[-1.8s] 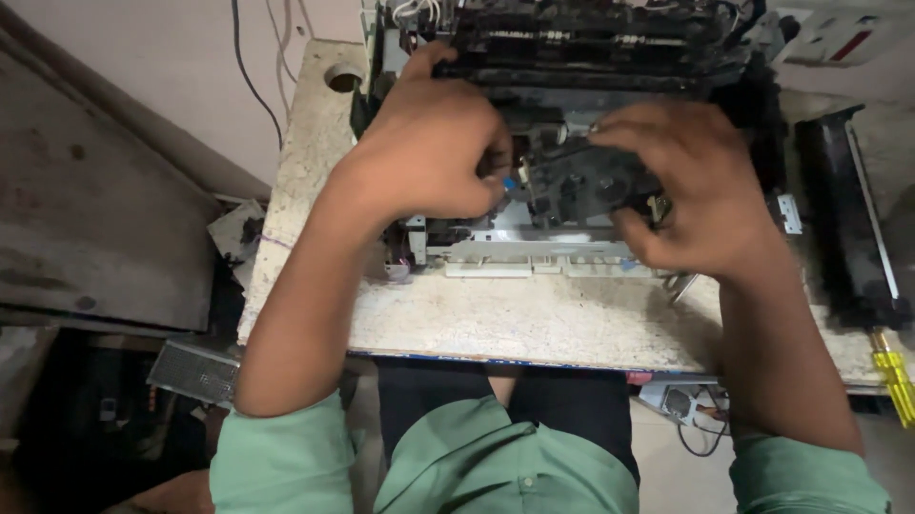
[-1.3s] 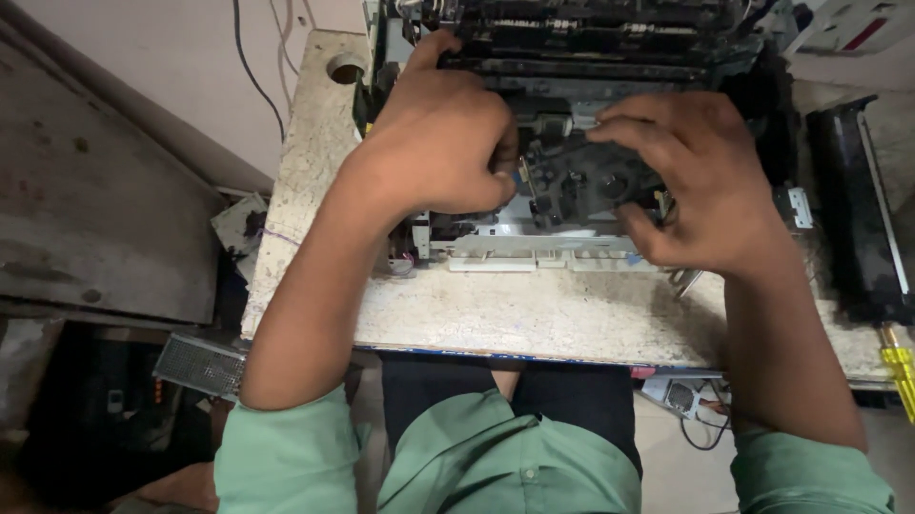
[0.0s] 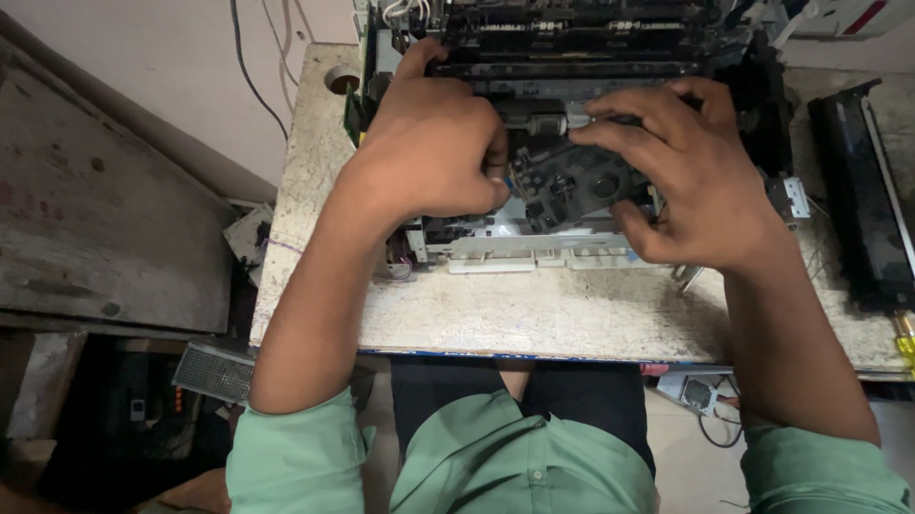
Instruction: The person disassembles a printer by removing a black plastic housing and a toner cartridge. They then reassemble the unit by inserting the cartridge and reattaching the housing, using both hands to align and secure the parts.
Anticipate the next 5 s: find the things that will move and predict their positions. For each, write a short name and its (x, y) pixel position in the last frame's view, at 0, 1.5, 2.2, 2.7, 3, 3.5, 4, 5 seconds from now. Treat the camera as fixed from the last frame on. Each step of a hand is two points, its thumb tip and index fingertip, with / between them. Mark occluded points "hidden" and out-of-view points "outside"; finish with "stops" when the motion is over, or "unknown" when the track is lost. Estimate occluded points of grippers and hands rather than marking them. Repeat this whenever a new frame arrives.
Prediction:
blue-tipped ribbon cable: (509, 186) hidden (491, 180) (504, 178) (504, 174) (500, 176) hidden hidden
left hand: (485, 186)/(476, 174) (481, 185)/(478, 166) (478, 177)/(472, 165) (474, 170)/(501, 140) (477, 167)/(507, 130) (480, 168)/(512, 115) (478, 166)/(514, 105) (485, 167)/(527, 101)
right hand: (626, 210)/(586, 138) (620, 209)/(580, 137) (609, 215)/(576, 133) (619, 218)/(587, 138) (612, 223)/(586, 137) (608, 221)/(580, 139) stops

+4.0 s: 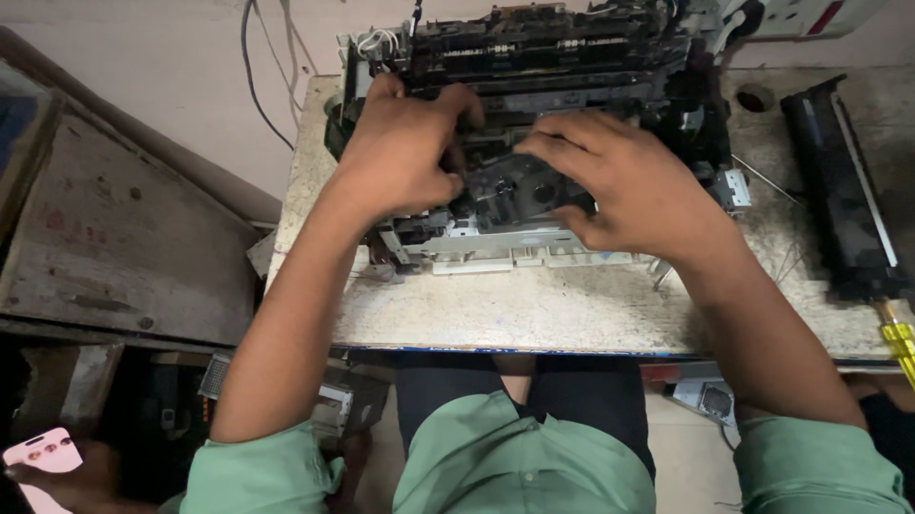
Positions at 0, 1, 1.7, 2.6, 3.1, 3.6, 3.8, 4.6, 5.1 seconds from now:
black plastic housing (laser scanner unit): (522, 190) (524, 186) (537, 165) (523, 163) stops
yellow wire connector: hidden hidden (604, 175) (562, 162) (564, 154) (567, 154) (565, 149) stops
left hand: (445, 175)/(472, 120) (449, 176)/(481, 116) (517, 188)/(508, 150) (517, 176)/(510, 137) (517, 173)/(503, 139) (514, 172)/(501, 142) (516, 174)/(504, 141) (509, 186)/(501, 143) (520, 188)/(514, 137)
right hand: (557, 219)/(524, 149) (560, 221)/(527, 141) (566, 214)/(565, 127) (569, 172)/(575, 161) (574, 170)/(576, 152) (579, 162)/(574, 148) (577, 160)/(580, 142) (581, 163)/(597, 143) (573, 163)/(596, 152)

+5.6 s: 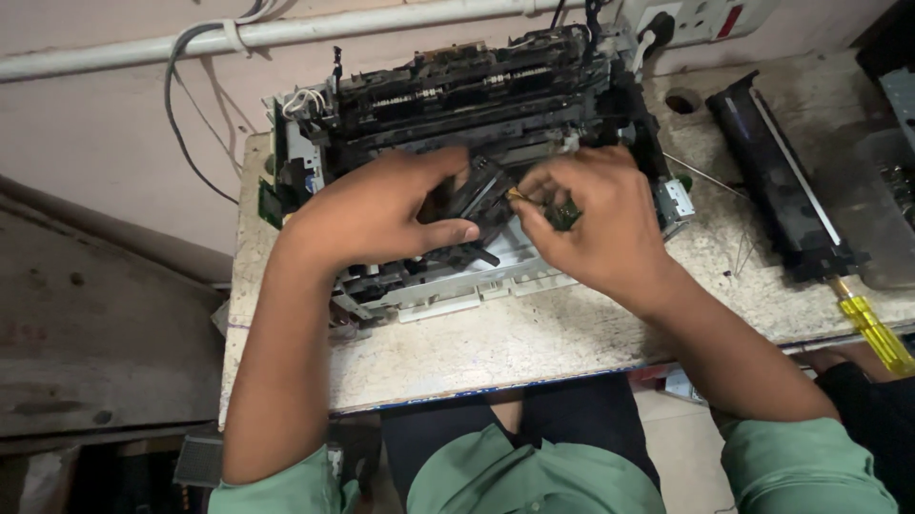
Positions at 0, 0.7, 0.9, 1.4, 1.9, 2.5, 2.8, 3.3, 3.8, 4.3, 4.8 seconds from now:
left hand: (474, 240)/(460, 187) (468, 237)/(450, 188) (472, 239)/(453, 185) (466, 249)/(454, 191) (472, 254)/(458, 200) (469, 249)/(450, 197) (468, 252)/(447, 201) (467, 243)/(467, 173) (463, 242)/(459, 180) (465, 242)/(449, 186) (465, 249)/(455, 190)
right hand: (521, 209)/(533, 195) (521, 201)/(533, 193) (519, 205)/(527, 198) (515, 199)/(529, 200) (515, 202)/(521, 175) (517, 200)/(521, 175) (519, 200)/(530, 180) (513, 201)/(527, 196) (527, 208)/(531, 201) (528, 208)/(519, 198) (520, 199)/(545, 191)

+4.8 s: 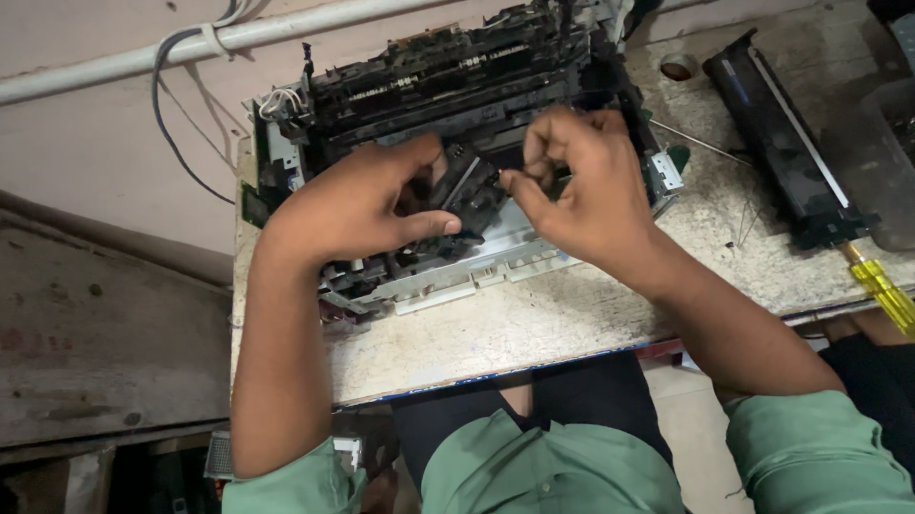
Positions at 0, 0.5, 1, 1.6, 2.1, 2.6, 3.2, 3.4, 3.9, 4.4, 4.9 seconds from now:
left hand: (455, 234)/(442, 174) (456, 235)/(439, 178) (453, 237)/(437, 180) (456, 238)/(439, 184) (458, 242)/(448, 186) (455, 242)/(444, 192) (452, 229)/(445, 165) (450, 230)/(441, 169) (455, 233)/(435, 176) (457, 235)/(450, 170) (435, 194)/(426, 164)
right hand: (509, 178)/(533, 168) (503, 181)/(534, 160) (506, 186)/(541, 172) (501, 184)/(531, 164) (501, 189)/(498, 159) (499, 189)/(497, 156) (512, 205)/(522, 183) (515, 199)/(515, 178) (515, 193)/(516, 178) (511, 192)/(517, 182) (522, 179)/(525, 168)

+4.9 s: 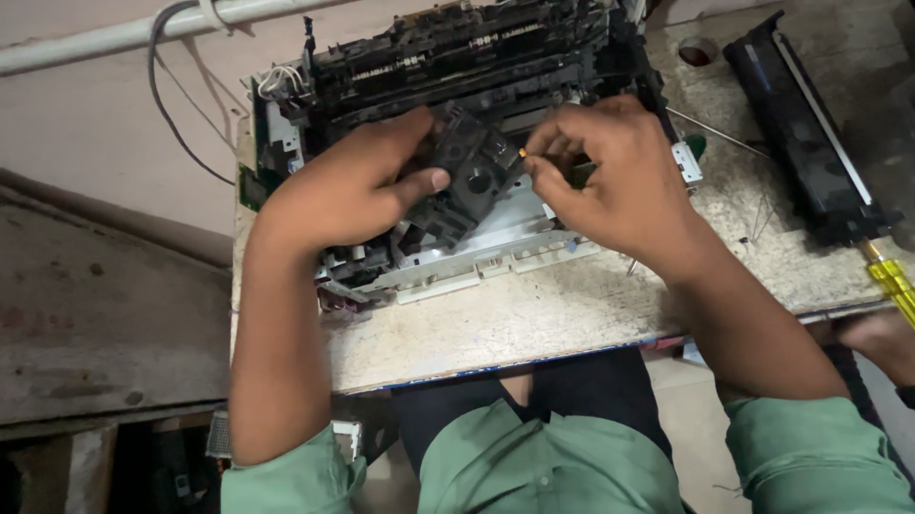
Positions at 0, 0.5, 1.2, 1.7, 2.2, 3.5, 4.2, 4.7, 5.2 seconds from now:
black plastic housing (laser scanner unit): (460, 174) (464, 181) (466, 181) (472, 181) (469, 179) (471, 187) (466, 204) (461, 209) (464, 216)
yellow wire connector: (523, 153) (523, 159) (526, 175) (556, 193) (547, 155) (505, 185) (505, 183) (511, 198) (510, 204)
left hand: (441, 179)/(432, 147) (448, 181)/(441, 151) (455, 185)/(445, 151) (460, 186)/(448, 152) (458, 185)/(445, 152) (463, 201)/(449, 172) (467, 181)/(467, 165) (463, 183)/(469, 174) (462, 191)/(470, 178)
right hand: (532, 165)/(536, 153) (533, 170)/(533, 155) (525, 185)/(529, 170) (539, 190)/(546, 186) (543, 168)/(547, 137) (516, 186)/(532, 132) (510, 186)/(551, 133) (524, 206)/(527, 181) (538, 218)/(521, 201)

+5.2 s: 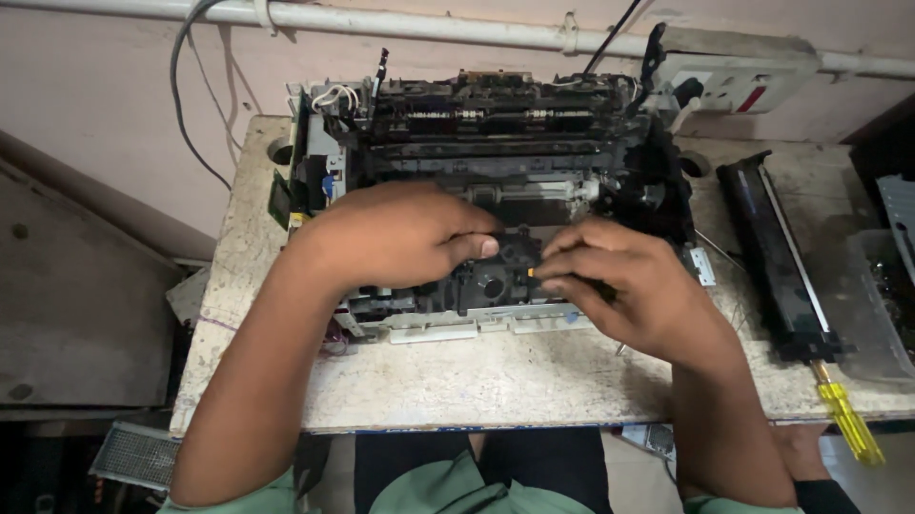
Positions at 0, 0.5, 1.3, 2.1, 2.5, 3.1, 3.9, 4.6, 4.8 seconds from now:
left hand: (491, 250)/(492, 237) (489, 249)/(482, 248) (495, 252)/(472, 255) (500, 251)/(478, 257) (495, 253)/(471, 257) (496, 250)/(469, 254) (501, 238)/(486, 233) (495, 232)/(484, 226) (495, 234)/(486, 223)
right hand: (556, 291)/(544, 271) (547, 282)/(555, 271) (536, 281)/(563, 275) (534, 284)/(561, 277) (530, 284)/(556, 276) (531, 286)/(560, 274) (530, 264)/(583, 256) stops

